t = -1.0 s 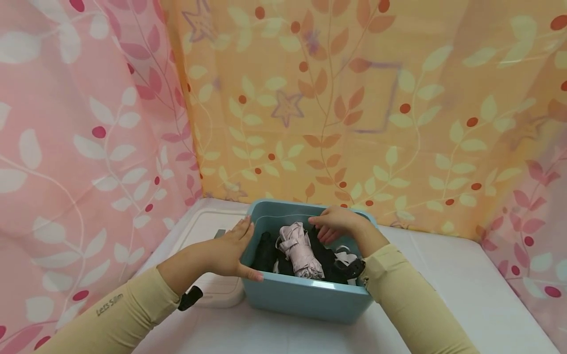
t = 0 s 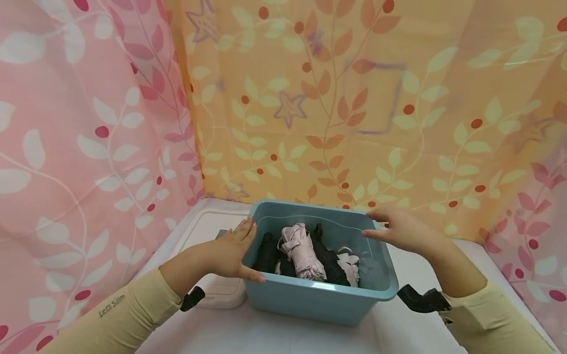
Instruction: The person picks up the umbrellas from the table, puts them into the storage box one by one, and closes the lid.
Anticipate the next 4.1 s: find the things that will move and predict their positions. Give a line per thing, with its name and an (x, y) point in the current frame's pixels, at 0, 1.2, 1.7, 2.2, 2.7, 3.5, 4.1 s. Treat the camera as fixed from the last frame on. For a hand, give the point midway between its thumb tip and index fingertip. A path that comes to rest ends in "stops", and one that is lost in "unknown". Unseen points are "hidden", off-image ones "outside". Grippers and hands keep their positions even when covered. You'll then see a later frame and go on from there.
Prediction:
white box lid with grey handle: (218, 236) (218, 236) (218, 236) (218, 236) (218, 236) (221, 249) (223, 241)
left hand: (259, 252) (259, 251) (217, 230) (178, 237) (165, 259) (169, 257) (158, 247)

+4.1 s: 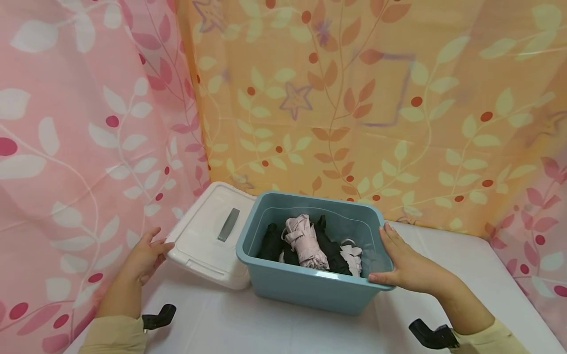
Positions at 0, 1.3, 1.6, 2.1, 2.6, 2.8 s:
white box lid with grey handle: (228, 225) (225, 195) (219, 176) (212, 143) (251, 147) hidden
left hand: (165, 235) (169, 204) (160, 187) (143, 162) (170, 161) unknown

